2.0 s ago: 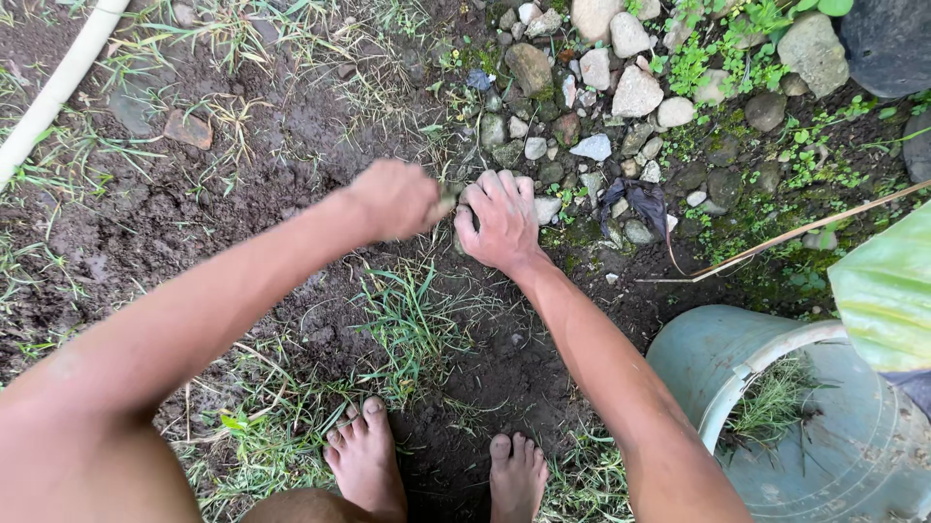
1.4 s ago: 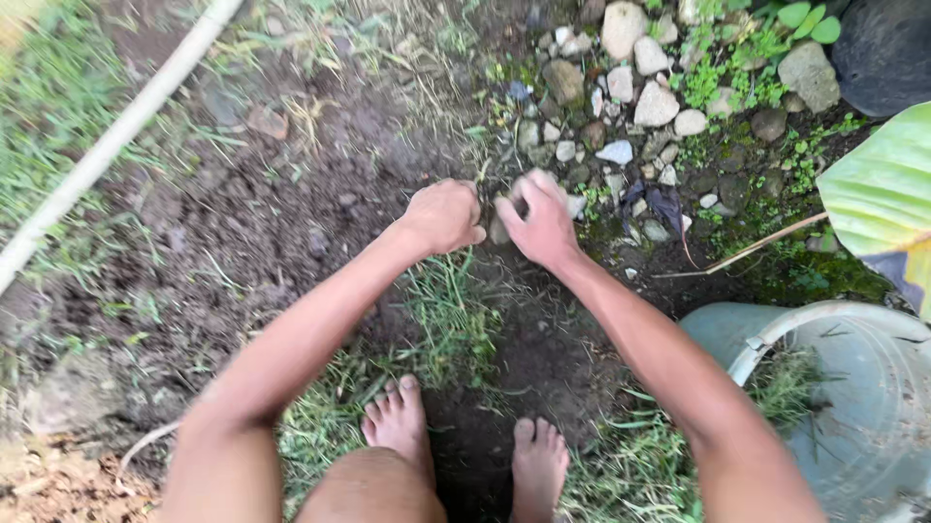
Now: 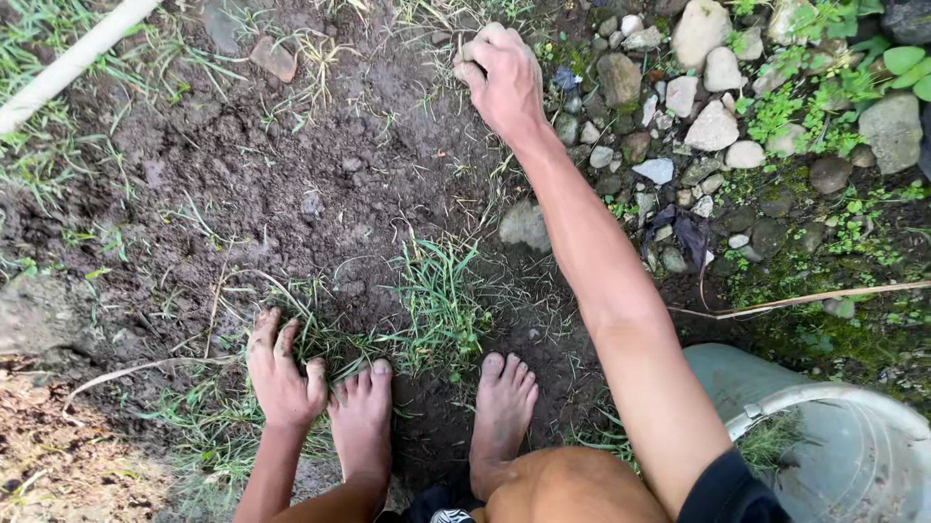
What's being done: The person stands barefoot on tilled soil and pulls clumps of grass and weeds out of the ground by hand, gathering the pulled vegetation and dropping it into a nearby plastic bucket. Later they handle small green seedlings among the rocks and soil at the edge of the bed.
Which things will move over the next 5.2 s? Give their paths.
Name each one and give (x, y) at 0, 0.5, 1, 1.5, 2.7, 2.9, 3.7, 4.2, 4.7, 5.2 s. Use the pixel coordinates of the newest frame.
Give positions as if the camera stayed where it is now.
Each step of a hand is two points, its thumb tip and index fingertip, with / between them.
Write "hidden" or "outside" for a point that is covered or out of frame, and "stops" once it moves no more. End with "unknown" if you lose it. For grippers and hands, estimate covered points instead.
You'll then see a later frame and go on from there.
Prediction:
right hand: (459, 63)/(459, 57) (472, 148)/(468, 142) (442, 86)/(436, 69) (460, 152)/(454, 147) (463, 256)/(451, 241) (502, 101)/(501, 86) outside (469, 36)/(483, 16) (497, 13)/(487, 17) (470, 260)/(458, 250)

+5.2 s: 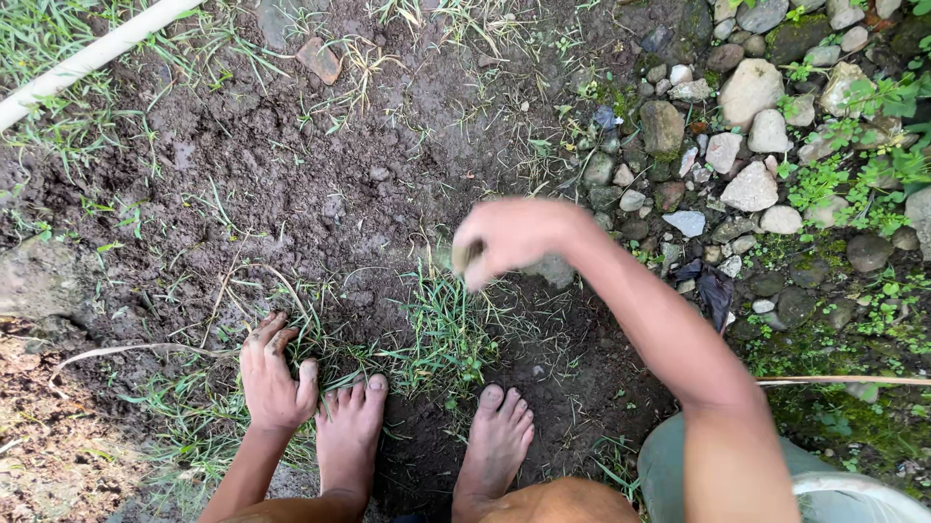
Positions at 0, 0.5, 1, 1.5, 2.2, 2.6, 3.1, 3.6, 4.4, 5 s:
right hand: (481, 285)/(469, 272) (501, 45)/(507, 17) (513, 2)/(513, 12) (504, 171)/(490, 154) (535, 51)/(533, 56) (505, 165)/(529, 154) (540, 70)/(543, 69) (550, 32)/(569, 37) (537, 71)/(532, 73) (544, 106)/(539, 108)

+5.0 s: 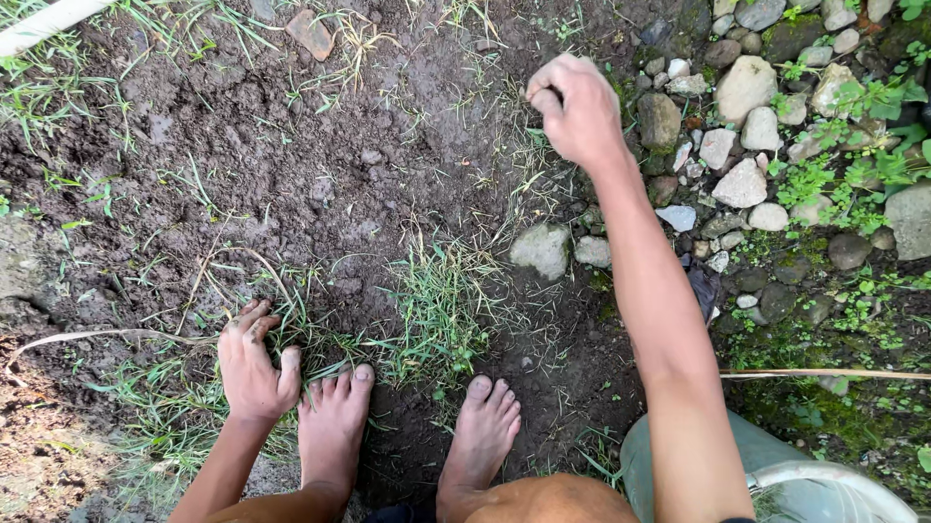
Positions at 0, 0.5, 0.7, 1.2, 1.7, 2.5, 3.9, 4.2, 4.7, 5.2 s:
left hand: (292, 344)/(274, 318) (290, 347)/(273, 320) (289, 347)/(273, 319) (292, 346)/(273, 318) (290, 346)/(273, 318) (291, 345)/(273, 317) (294, 342)/(273, 315) (293, 342)/(275, 315) (293, 341)/(275, 314) (265, 324)/(254, 302)
right hand: (539, 95)/(535, 97) (492, 206)/(492, 214) (455, 360)/(451, 362) (477, 74)/(488, 51) (464, 97)/(465, 108) (449, 20)/(449, 14) (445, 185)/(452, 193) (425, 144)/(419, 133) (421, 97)/(423, 106) (453, 325)/(466, 314)

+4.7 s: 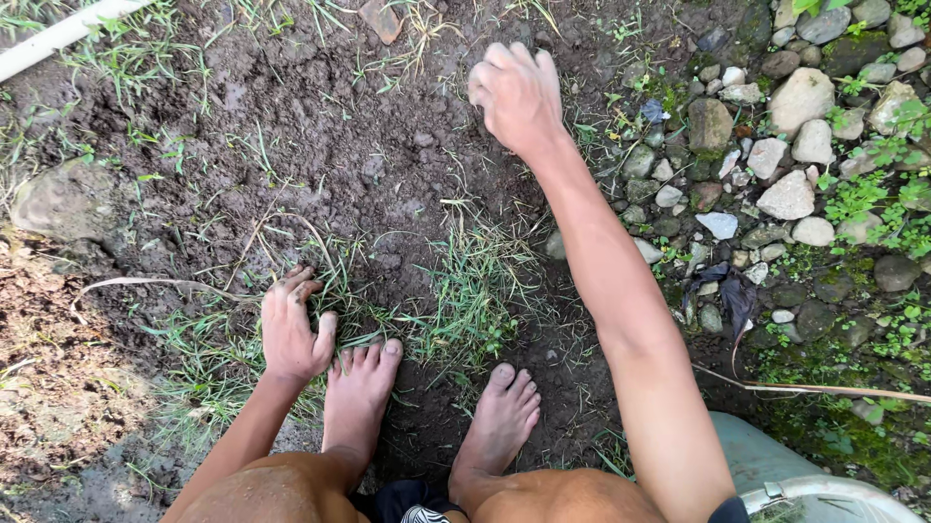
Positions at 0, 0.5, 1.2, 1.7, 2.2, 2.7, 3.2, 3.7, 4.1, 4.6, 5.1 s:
left hand: (330, 311)/(316, 283) (306, 292)/(299, 270) (373, 81)/(366, 70) (364, 82)/(356, 76) (385, 99)/(380, 86) (400, 85)/(398, 80) (428, 42)/(425, 20) (423, 45)/(416, 25) (416, 46)/outside (419, 50)/(406, 17) (430, 40)/(440, 20)
right hand: (476, 89)/(478, 97) (487, 308)/(500, 300) (596, 208)/(591, 206) (596, 205)/(591, 205) (597, 206)/(592, 208) (597, 205)/(592, 208) (597, 206)/(592, 209) (597, 208)/(593, 208) (597, 208)/(593, 208) (596, 210)/(591, 211) (604, 212)/(596, 213)

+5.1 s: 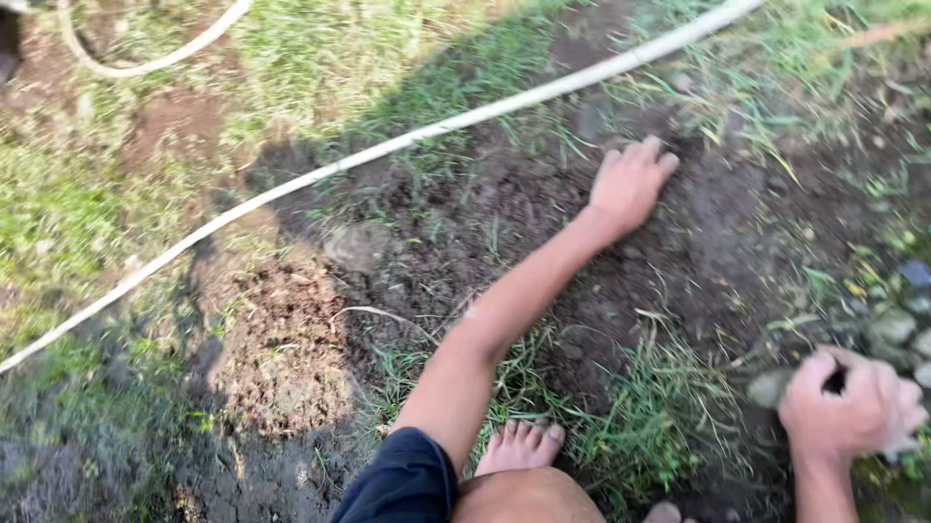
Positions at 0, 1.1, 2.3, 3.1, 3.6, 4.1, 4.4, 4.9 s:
left hand: (661, 172)/(676, 157) (675, 165)/(648, 167) (658, 172)/(634, 157) (664, 337)/(659, 323) (565, 135)/(549, 130) (563, 133)/(559, 111) (556, 132)/(560, 120) (561, 128)/(562, 117)

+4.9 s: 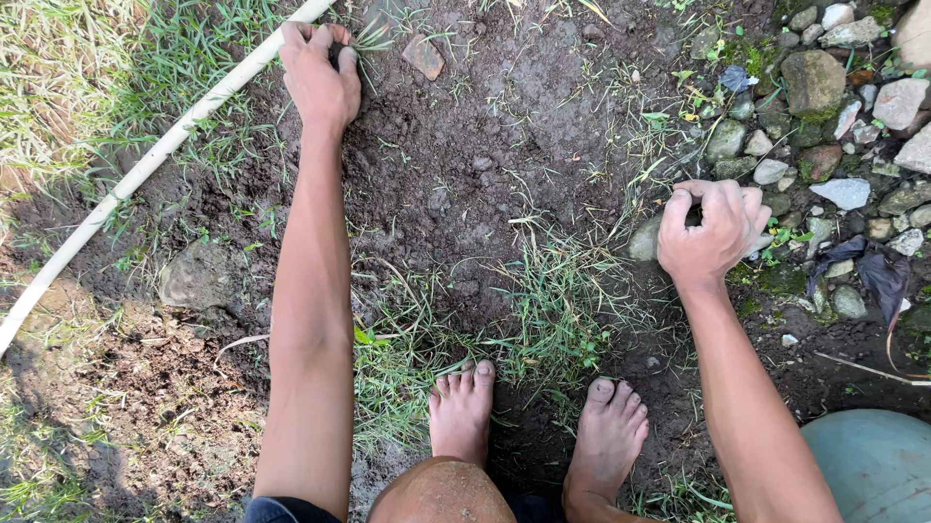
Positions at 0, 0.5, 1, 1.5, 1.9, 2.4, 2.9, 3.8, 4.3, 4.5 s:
grass tuft with muddy roots: (356, 41) (348, 20) (346, 25) (342, 31) (341, 39) (348, 62) (569, 312) hidden hidden hidden
small weed with soil clod: hidden hidden hidden hidden hidden hidden hidden (321, 71) (348, 105) (412, 155)
left hand: (352, 45)/(346, 32) (346, 22)/(330, 9) (342, 29)/(340, 24) (337, 38)/(344, 29) (336, 43)/(342, 36) (338, 75)/(348, 68) (527, 323)/(534, 297) (342, 78)/(337, 80) (334, 89)/(337, 97) (409, 145)/(405, 155)

